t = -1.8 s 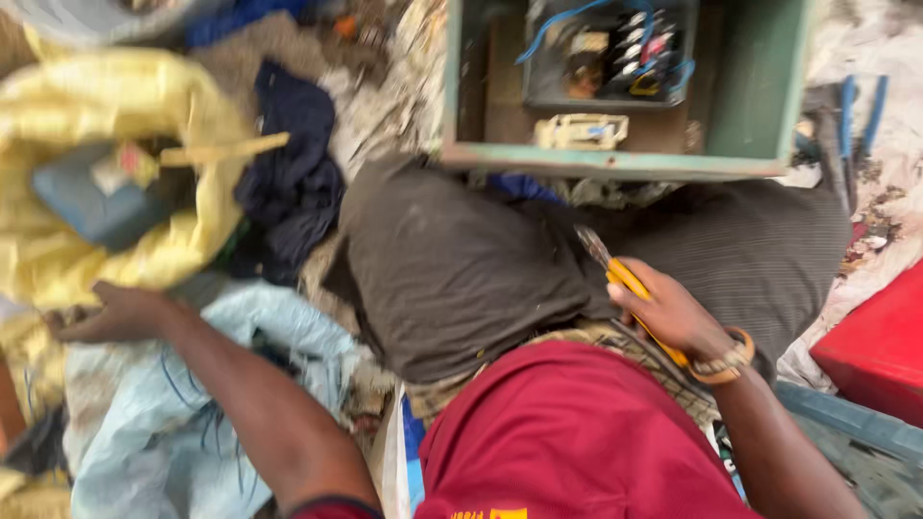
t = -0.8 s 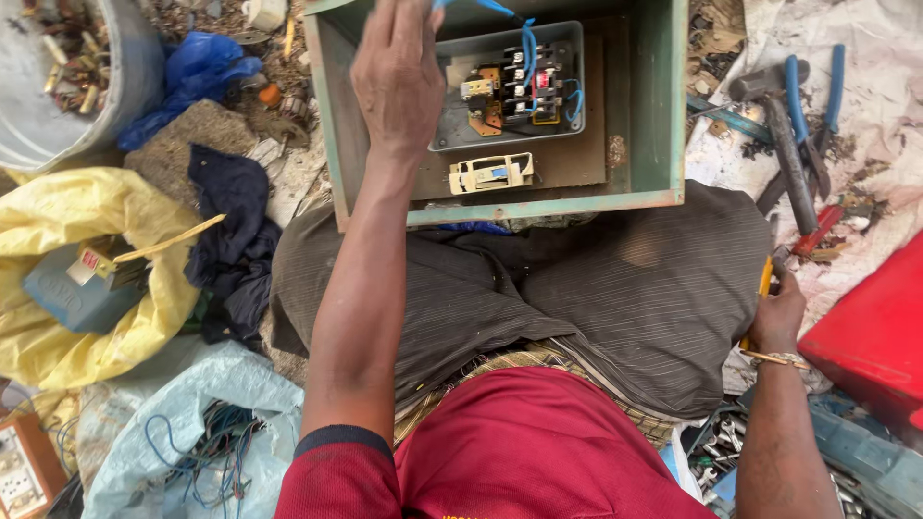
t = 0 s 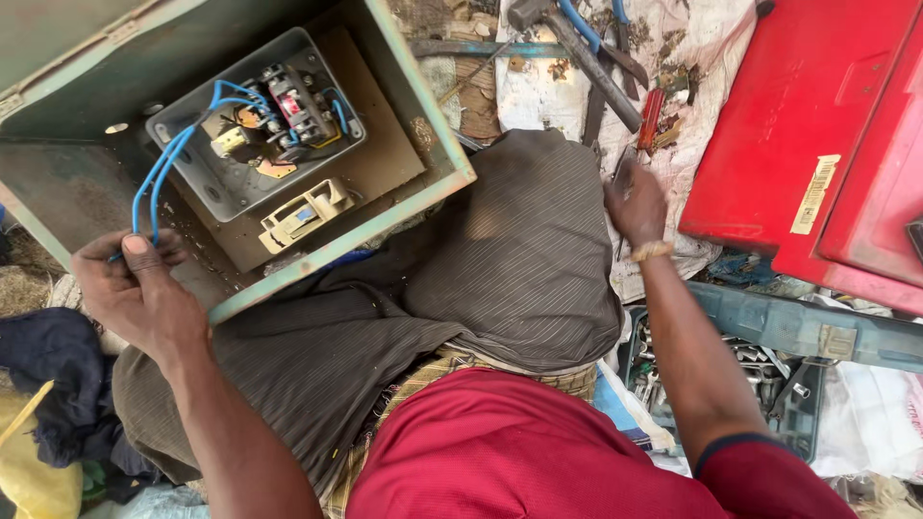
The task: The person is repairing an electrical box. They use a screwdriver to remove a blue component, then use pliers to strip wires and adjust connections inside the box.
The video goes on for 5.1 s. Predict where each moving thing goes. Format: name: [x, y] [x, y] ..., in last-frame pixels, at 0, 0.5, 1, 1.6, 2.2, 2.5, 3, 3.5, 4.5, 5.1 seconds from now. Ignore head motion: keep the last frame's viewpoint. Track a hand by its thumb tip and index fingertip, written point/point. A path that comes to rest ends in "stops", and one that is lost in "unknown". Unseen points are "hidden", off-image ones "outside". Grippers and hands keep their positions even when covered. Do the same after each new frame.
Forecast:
blue-handled metal snips: [609, 50] [616, 50] outside [556, 212] [488, 318] [439, 142] [345, 100] [333, 98] [335, 69] [332, 77]
blue wire pair: [170, 151] [173, 158] [173, 133] [205, 117] [234, 155] [251, 192] [264, 181] [266, 184] [269, 184] [271, 169]
left hand: [136, 239]/[133, 245] [145, 229]/[150, 238] [143, 210]/[147, 222] [186, 190]/[169, 189] [292, 98]/[285, 65] [301, 99]/[294, 83] [305, 92]/[306, 80] [303, 91]/[306, 76] [288, 75]/[277, 60] [284, 52]/[288, 40]
right hand: [606, 180]/[627, 159] [603, 80]/[625, 66] [724, 13]/outside [581, 159]/[584, 121] [588, 261]/[555, 162] [560, 118]/[555, 13] [509, 62]/outside [504, 56]/outside [497, 25]/outside [486, 37]/outside

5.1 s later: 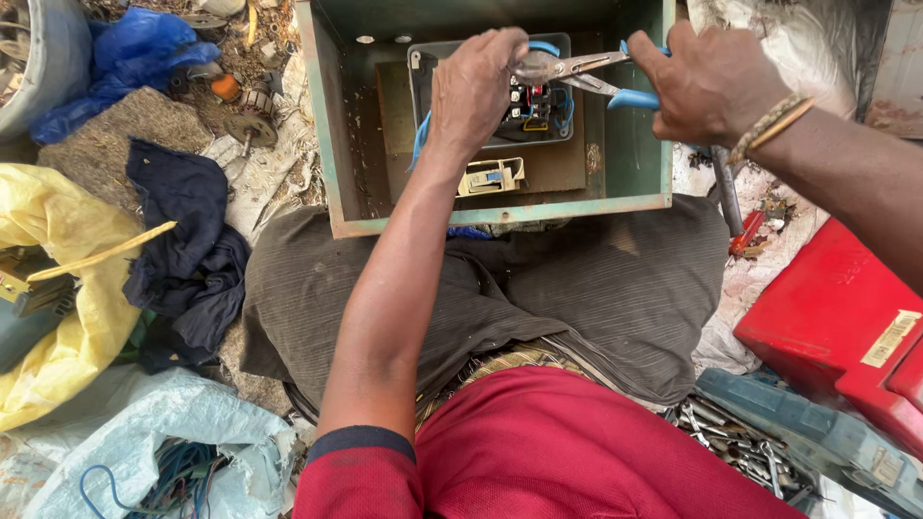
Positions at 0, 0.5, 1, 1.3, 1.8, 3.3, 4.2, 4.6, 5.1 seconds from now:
blue-handled metal snips: [588, 75] [673, 121] [750, 164] [792, 187] [764, 198] [772, 200] [728, 190] [748, 210] [748, 210]
blue wire pair: [424, 127] [302, 213] [189, 475] [202, 516] hidden hidden hidden hidden hidden
green metal electrical box: [487, 104] [487, 104] [487, 104] [487, 104] [487, 104] [487, 104] [487, 104] [509, 102] [500, 99]
thin yellow strip: [101, 255] [101, 255] [101, 255] [101, 255] [120, 237] hidden hidden hidden hidden
dark navy cloth: [187, 252] [187, 252] [187, 252] [187, 252] [187, 252] [187, 252] [159, 268] [201, 305] [201, 305]
left hand: [511, 40]/[519, 33] [291, 250]/[241, 242] [178, 495]/[174, 485] outside [97, 246]/[71, 228] unknown

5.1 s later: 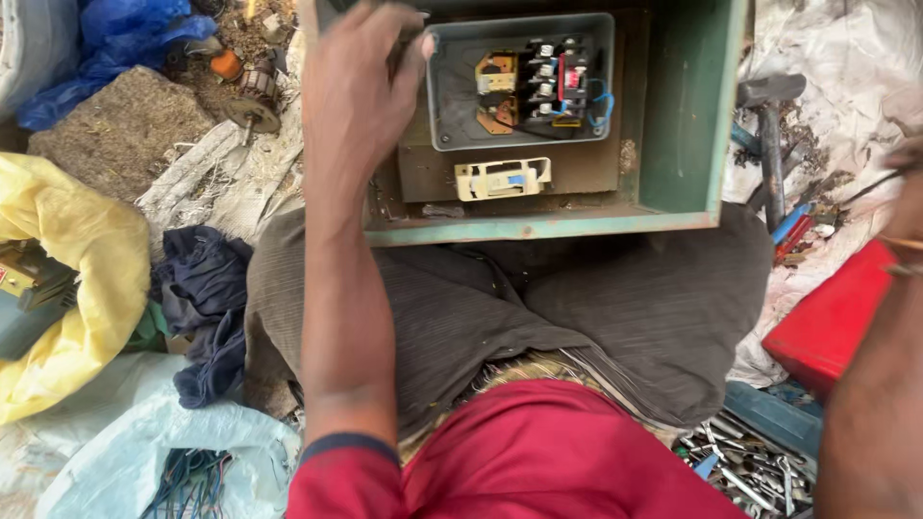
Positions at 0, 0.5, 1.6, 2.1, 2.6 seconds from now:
yellow-handled screwdriver: [897, 173] hidden [602, 52] [621, 29] [630, 21]

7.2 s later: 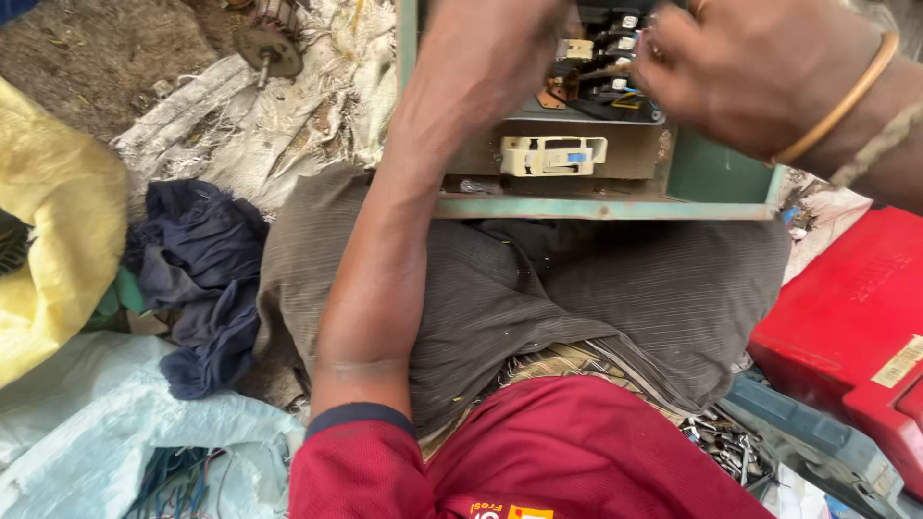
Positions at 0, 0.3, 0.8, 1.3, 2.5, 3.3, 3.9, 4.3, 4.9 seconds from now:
yellow-handled screwdriver: hidden [670, 44] [685, 65] [678, 92] [687, 75] [667, 84] [666, 74] [679, 85] [684, 92]
green metal electrical box: [591, 84] [599, 82] [594, 84] [627, 127] stops
left hand: [553, 38]/[557, 8] outside/[475, 1] [396, 27]/outside outside [613, 92]/[621, 66] [606, 93]/[610, 80] [613, 95]/[621, 75] [602, 101]/[609, 79] [605, 102]/[610, 81]
right hand: [685, 81]/[672, 49] [676, 57]/[707, 43] [665, 73]/[732, 44] [678, 106]/[737, 107] [673, 92]/[725, 69] [697, 84]/[720, 83] [661, 106]/[679, 79] [634, 89]/[658, 76] [640, 99]/[657, 86]

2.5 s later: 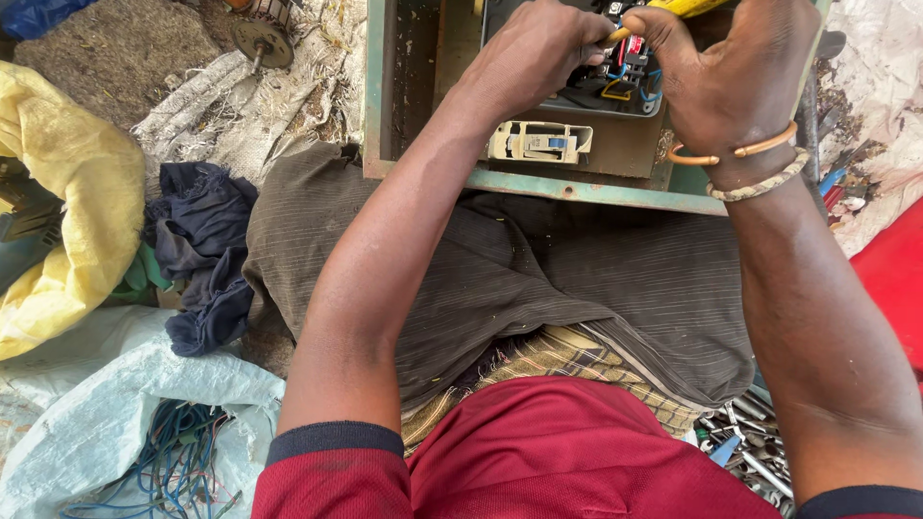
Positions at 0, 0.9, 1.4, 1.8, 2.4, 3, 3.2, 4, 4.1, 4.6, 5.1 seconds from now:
yellow-handled screwdriver: [656, 14] [638, 28] [641, 22] [662, 34] [662, 37] [659, 32] [656, 32] [664, 20] [643, 38] [663, 12] [688, 26]
left hand: [605, 57]/[612, 30] [600, 61]/[604, 48] [604, 60]/[611, 39] [593, 69]/[599, 45] [599, 70]/[604, 48] [597, 68]/[600, 50] [598, 59]/[595, 54] unknown
right hand: [645, 35]/outside [667, 22]/[698, 20] [639, 56]/[658, 26] [615, 45]/[638, 28] [616, 52]/[633, 34] [616, 45]/[637, 26] [613, 50]/[630, 33] [593, 40]/[622, 10] [593, 48]/[615, 10] [603, 49]/[622, 28] [624, 45]/[645, 28]

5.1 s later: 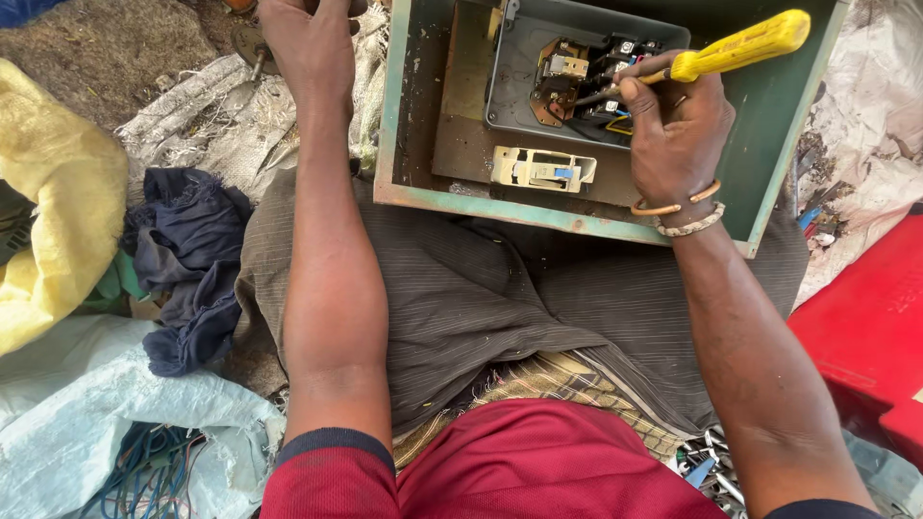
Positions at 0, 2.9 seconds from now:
left hand: outside outside/[335, 24]
right hand: [626, 77]/[648, 63] [604, 73]/[644, 50]

